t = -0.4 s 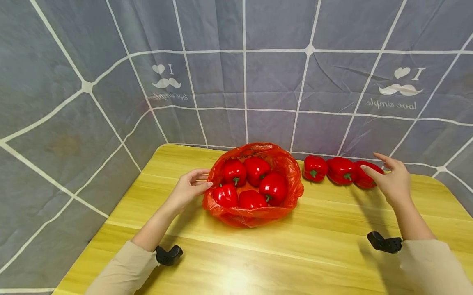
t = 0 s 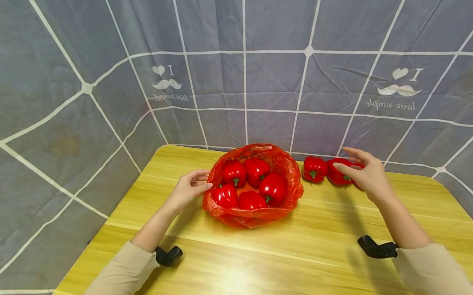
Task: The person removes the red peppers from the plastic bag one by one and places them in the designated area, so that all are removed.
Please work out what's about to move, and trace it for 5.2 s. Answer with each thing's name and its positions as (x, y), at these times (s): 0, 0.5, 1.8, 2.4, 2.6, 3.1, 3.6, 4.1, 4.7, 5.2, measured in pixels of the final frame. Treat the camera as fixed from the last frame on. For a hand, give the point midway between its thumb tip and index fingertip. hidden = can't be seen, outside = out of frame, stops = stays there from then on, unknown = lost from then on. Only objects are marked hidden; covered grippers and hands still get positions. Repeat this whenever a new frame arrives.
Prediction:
red bell pepper: (273, 188) (273, 188) (273, 188) (274, 188) (273, 189) (273, 188) (275, 186) (276, 184) (278, 181) (283, 174)
right hand: (337, 156) (288, 163) (276, 178) (274, 183) (269, 185) (269, 188) (271, 186) (273, 182) (276, 179) (281, 175)

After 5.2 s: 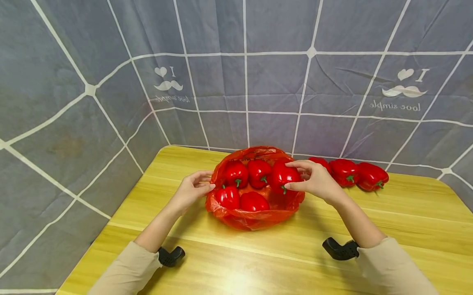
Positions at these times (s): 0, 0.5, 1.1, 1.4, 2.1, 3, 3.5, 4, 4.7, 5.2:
red bell pepper: (285, 176) (302, 172) (322, 180) (329, 187) (327, 197) (323, 198) stops
right hand: (283, 176) (300, 171) (324, 177) (330, 183) (327, 194) (322, 194) (321, 194) (325, 187) (303, 179) (281, 183)

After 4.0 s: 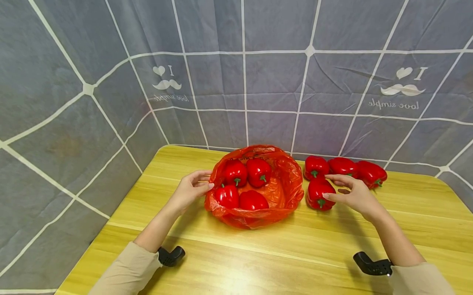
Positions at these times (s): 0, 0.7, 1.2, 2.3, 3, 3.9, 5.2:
red bell pepper: (253, 201) (253, 201) (253, 201) (253, 202) (253, 202) (255, 199) (266, 193)
right hand: (324, 186) (301, 178) (279, 182) (250, 201) (250, 204) (252, 198) (266, 186)

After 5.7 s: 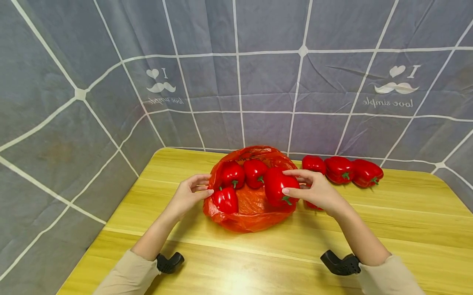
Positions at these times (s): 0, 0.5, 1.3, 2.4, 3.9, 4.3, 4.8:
red bell pepper: (280, 187) (301, 181) (332, 183) (354, 200) (346, 197) stops
right hand: (281, 183) (301, 178) (336, 178) (359, 195) (349, 192) (353, 189) (352, 181)

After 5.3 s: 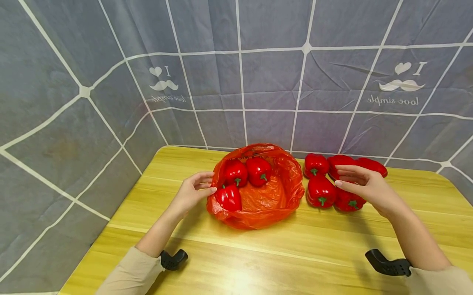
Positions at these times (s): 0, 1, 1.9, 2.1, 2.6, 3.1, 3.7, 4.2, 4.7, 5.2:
right hand: (334, 176) (260, 183) (233, 193) (232, 192) (227, 194) (226, 196) (227, 196) (230, 195) stops

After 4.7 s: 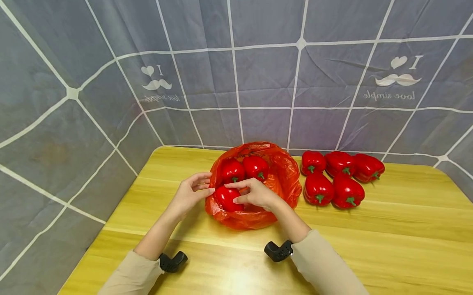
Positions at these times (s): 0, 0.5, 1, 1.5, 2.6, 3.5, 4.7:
red bell pepper: (228, 197) (230, 199) (234, 197) (238, 195) (249, 188) (263, 178) (305, 170)
right hand: (227, 195) (228, 195) (234, 193) (240, 188) (253, 181) (271, 172) (314, 163)

